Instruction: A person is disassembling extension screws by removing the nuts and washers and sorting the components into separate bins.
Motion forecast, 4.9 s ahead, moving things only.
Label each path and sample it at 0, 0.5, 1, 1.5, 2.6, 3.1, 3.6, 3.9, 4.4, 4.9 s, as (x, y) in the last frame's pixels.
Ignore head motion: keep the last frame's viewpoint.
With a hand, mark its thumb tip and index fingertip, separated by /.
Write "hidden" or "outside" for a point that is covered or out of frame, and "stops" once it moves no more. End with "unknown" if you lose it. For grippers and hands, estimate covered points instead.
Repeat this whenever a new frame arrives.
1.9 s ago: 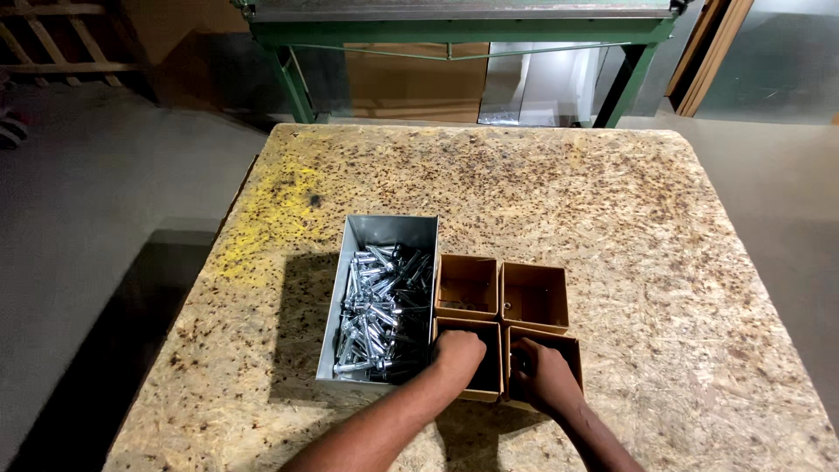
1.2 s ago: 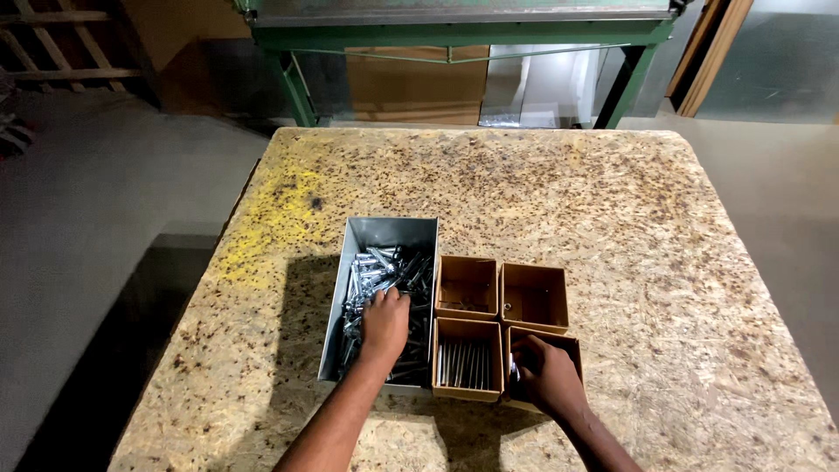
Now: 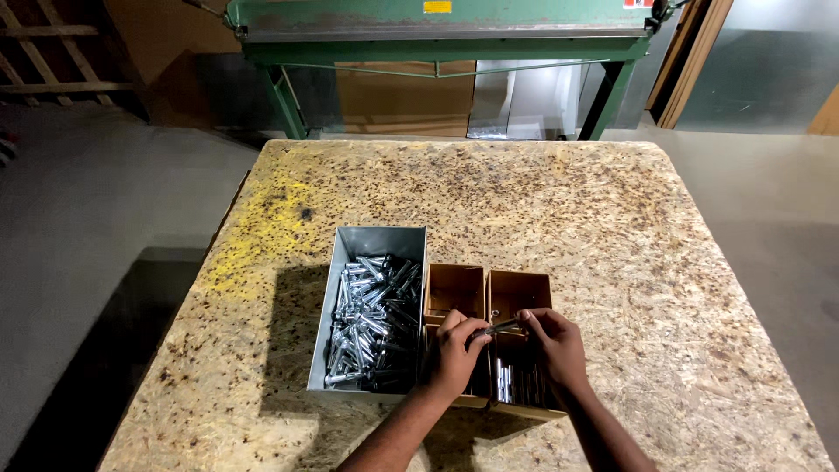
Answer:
silver expansion screw: (498, 328) (490, 322) (486, 323) (487, 324) (486, 323) (487, 324) (486, 325) (487, 325) (486, 322) (481, 316)
left hand: (486, 337)/(489, 323) (482, 336)/(477, 315) (480, 339)/(475, 325) (480, 340)/(477, 329) (479, 338)/(476, 328) (478, 339)/(475, 328) (477, 338)/(475, 330) (478, 339)/(476, 329) (478, 337)/(473, 326) (476, 331)/(470, 322)
right hand: (524, 312)/(516, 313) (506, 303)/(507, 310) (504, 303)/(498, 308) (506, 302)/(498, 306) (506, 300)/(499, 307) (505, 309)/(498, 300) (500, 307)/(496, 309) (502, 307)/(499, 307) (505, 298)/(492, 300) (525, 351)/(526, 319)

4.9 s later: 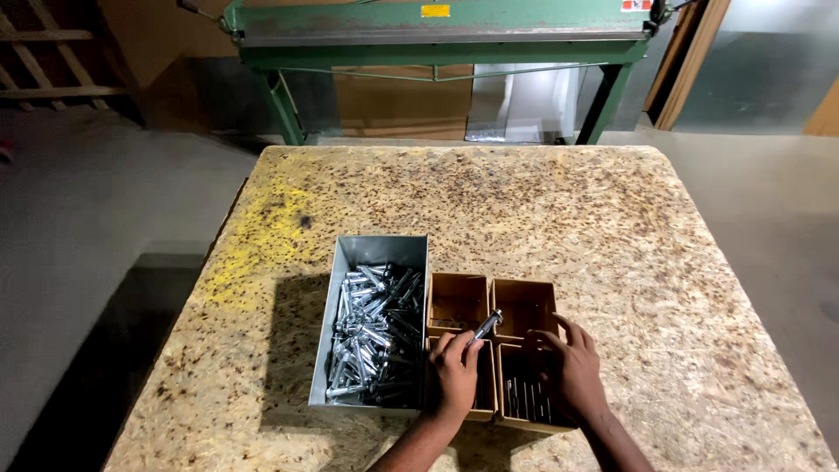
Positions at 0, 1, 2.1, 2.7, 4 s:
silver expansion screw: (485, 328) (487, 330) (440, 338) (450, 353) hidden
left hand: (480, 343)/(474, 334) (481, 345)/(476, 336) (436, 354)/(434, 348) (450, 373)/(447, 370) (453, 371)/(461, 379)
right hand: (530, 363)/(531, 330) (529, 347)/(527, 336) (456, 296)/(460, 296) (515, 299)/(514, 294) (518, 367)/(525, 364)

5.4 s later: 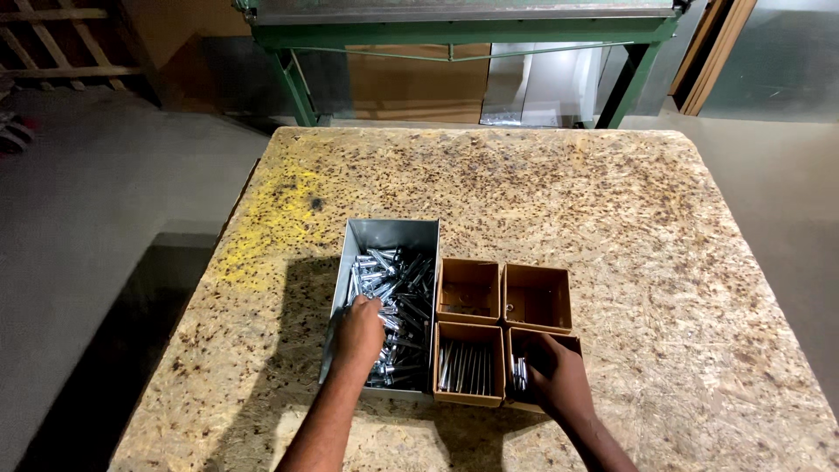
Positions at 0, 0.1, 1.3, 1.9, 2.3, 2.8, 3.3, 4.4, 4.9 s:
silver expansion screw: hidden hidden (432, 304) (516, 311) (506, 315) (501, 318) stops
left hand: (377, 320)/(382, 306) (375, 324)/(380, 305) (430, 312)/(427, 292) (502, 330)/(509, 306) (492, 330)/(491, 330) (488, 334)/(488, 328) stops
right hand: (531, 365)/(519, 354) (531, 365)/(519, 353) (525, 352)/(535, 325) (526, 297)/(523, 312) (523, 295)/(520, 300) (522, 295)/(512, 291) (518, 296)/(511, 302) (521, 301)/(510, 293) (522, 306)/(507, 295)

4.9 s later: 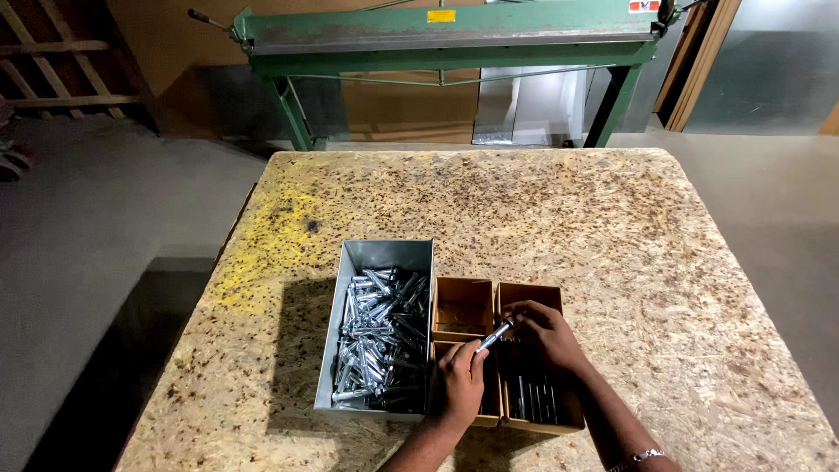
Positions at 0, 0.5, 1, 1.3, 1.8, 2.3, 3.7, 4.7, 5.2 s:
silver expansion screw: (494, 336) (494, 337) (503, 331) (502, 331) (502, 335) (501, 337) (494, 338) (472, 341) (465, 364)
left hand: (482, 351)/(479, 341) (482, 349)/(480, 338) (487, 344)/(490, 340) (487, 352)/(489, 347) (492, 357)/(491, 358) (492, 357)/(491, 360) (485, 356)/(484, 362) (463, 378)/(463, 349) (453, 394)/(459, 381)
right hand: (517, 322)/(502, 311) (514, 317)/(507, 313) (522, 315)/(517, 311) (521, 322)/(514, 307) (521, 315)/(513, 307) (516, 315)/(512, 309) (505, 312)/(501, 314) (473, 331)/(472, 327) (461, 350)/(464, 337)

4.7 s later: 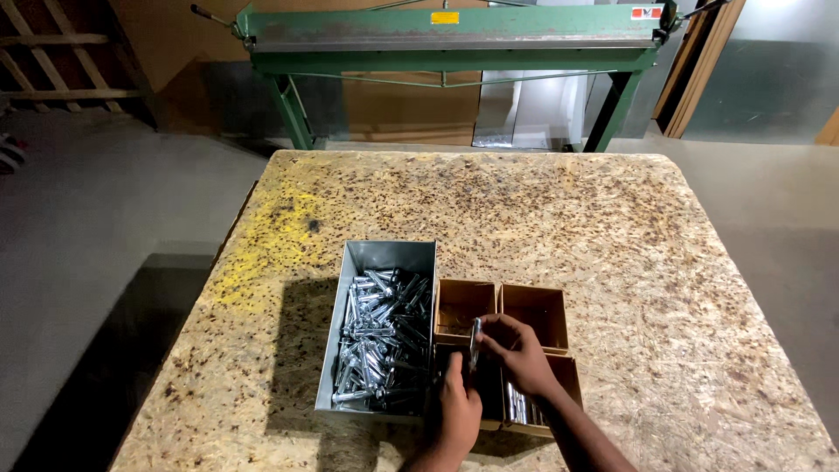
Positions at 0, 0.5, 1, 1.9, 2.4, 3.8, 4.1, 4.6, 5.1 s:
silver expansion screw: (475, 344) (467, 366) hidden hidden hidden hidden hidden hidden hidden
silver expansion screw: hidden hidden hidden hidden hidden hidden hidden (359, 335) (456, 329)
metal screw sleeve: hidden hidden (527, 348) (534, 366) hidden hidden hidden hidden hidden
left hand: (465, 381)/(465, 351) (454, 397)/(461, 383) (470, 404)/(473, 407) (467, 384)/(470, 384) (475, 379)/(470, 391) (382, 345)/(375, 315) (361, 349)/(367, 327) (368, 344)/(367, 335) (426, 328)/(429, 324)
right hand: (476, 334)/(475, 329) (464, 353)/(467, 339) (531, 332)/(542, 323) (539, 350)/(542, 348) (530, 380)/(528, 372) (514, 376)/(514, 366) (517, 381)/(521, 384) (511, 380)/(515, 381) (500, 354)/(498, 351)

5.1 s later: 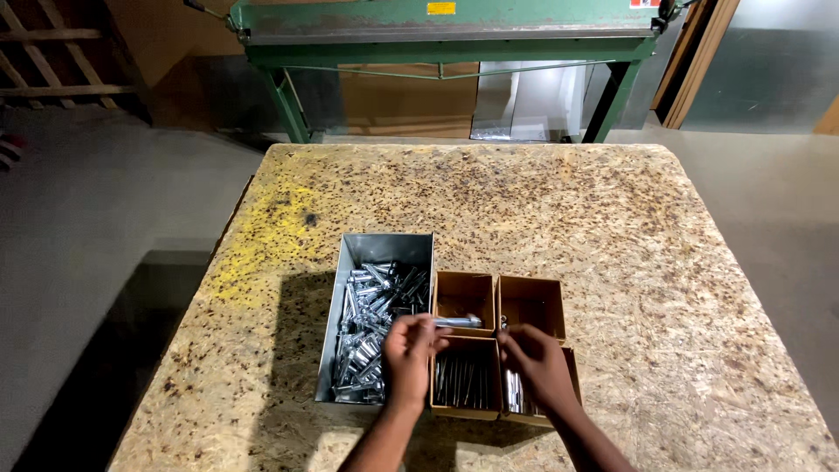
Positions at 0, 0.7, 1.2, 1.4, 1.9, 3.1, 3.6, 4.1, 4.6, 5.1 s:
silver expansion screw: (454, 321) (498, 327) stops
left hand: (423, 321)/(426, 317) (485, 344)/(485, 344) stops
right hand: (498, 346)/(495, 343) (508, 305)/(510, 310) (509, 305)/(511, 308) (510, 309)/(504, 303) (514, 306)/(514, 314) (518, 301)/(515, 305) (516, 305)/(510, 297) (518, 307)/(515, 311) (518, 302)/(513, 305) (513, 305)/(514, 312)

